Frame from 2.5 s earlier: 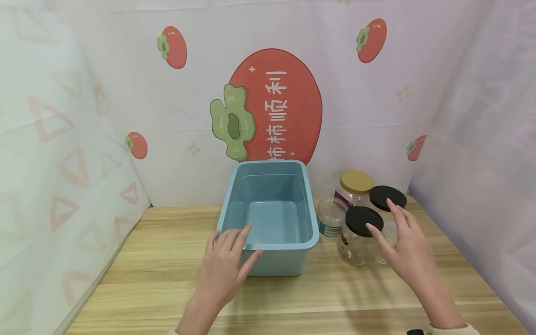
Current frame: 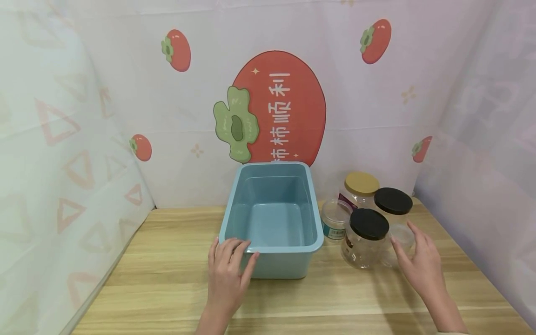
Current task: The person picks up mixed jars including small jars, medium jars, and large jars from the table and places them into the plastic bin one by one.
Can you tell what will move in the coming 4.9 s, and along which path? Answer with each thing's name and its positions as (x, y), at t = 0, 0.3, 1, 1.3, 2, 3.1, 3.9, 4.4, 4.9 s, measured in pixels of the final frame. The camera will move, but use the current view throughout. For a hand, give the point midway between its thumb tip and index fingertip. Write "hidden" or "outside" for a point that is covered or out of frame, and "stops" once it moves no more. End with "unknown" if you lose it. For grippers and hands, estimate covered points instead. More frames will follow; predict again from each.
small clear plastic jar with translucent lid: (396, 246) (396, 246) (396, 245) (398, 246) (401, 247) (411, 244) (414, 238) (410, 235) (409, 232)
right hand: (404, 232) (404, 233) (403, 236) (404, 237) (405, 239) (414, 233) (414, 229) (410, 225) (410, 224)

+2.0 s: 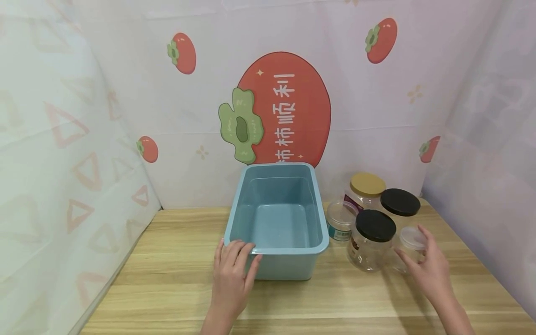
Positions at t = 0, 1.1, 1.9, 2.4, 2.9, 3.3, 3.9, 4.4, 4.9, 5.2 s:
small clear plastic jar with translucent lid: (408, 249) (418, 246) (421, 240) (417, 237) (417, 234) (415, 231) (411, 225) (409, 220) (410, 216) (406, 213)
right hand: (412, 241) (421, 234) (422, 231) (417, 227) (417, 225) (414, 220) (409, 214) (406, 210) (407, 205) (402, 202)

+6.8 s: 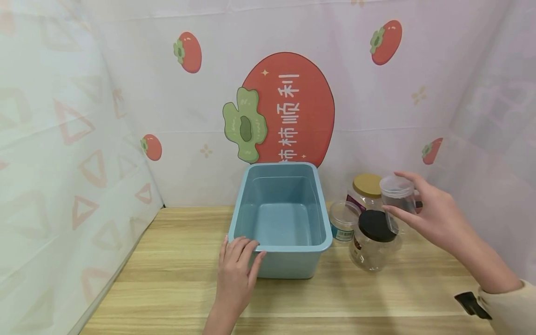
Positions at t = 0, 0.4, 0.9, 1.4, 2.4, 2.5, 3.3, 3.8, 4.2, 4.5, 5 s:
small clear plastic jar with translucent lid: (399, 203) (395, 200) (390, 197) (385, 193) (374, 190) (372, 190) (365, 187) (361, 185) (356, 184) (350, 183) (346, 183)
right hand: (393, 192) (389, 191) (383, 185) (378, 182) (365, 179) (363, 178) (356, 175) (351, 173) (346, 173) (341, 172) (336, 171)

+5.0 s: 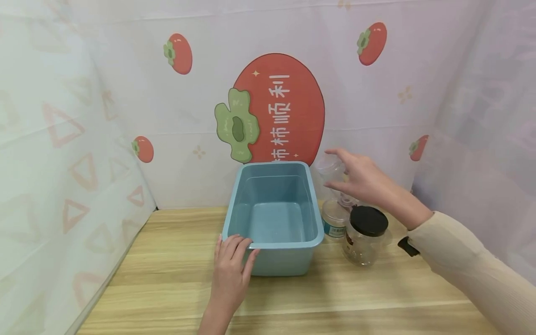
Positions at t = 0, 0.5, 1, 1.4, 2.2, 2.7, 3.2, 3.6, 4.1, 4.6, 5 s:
small clear plastic jar with translucent lid: (336, 180) (330, 181) (321, 180) (316, 180) (305, 182) (300, 184) (297, 186) (292, 186) (285, 187) (280, 189) (278, 191)
right hand: (326, 169) (319, 170) (311, 171) (307, 172) (296, 175) (291, 175) (288, 176) (282, 176) (275, 179) (269, 181) (267, 183)

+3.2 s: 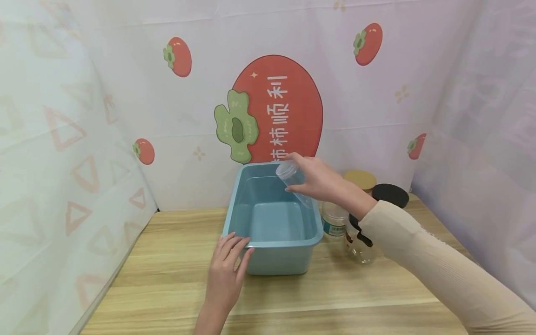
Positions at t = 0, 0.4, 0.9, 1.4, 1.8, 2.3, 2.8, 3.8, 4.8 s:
small clear plastic jar with translucent lid: (296, 184) (291, 184) (284, 186) (279, 188) (277, 190) (294, 216) stops
right hand: (286, 175) (280, 175) (273, 178) (268, 180) (266, 183) (271, 180) (287, 174) (307, 178) (320, 185)

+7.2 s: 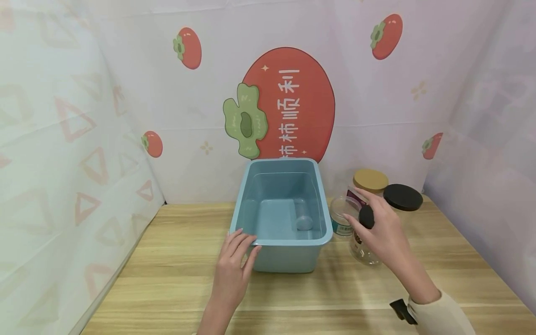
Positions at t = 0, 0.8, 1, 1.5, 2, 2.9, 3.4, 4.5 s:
right hand: (352, 204) (360, 208) (361, 209) (365, 211) (369, 212) (374, 216) (375, 218) (370, 221)

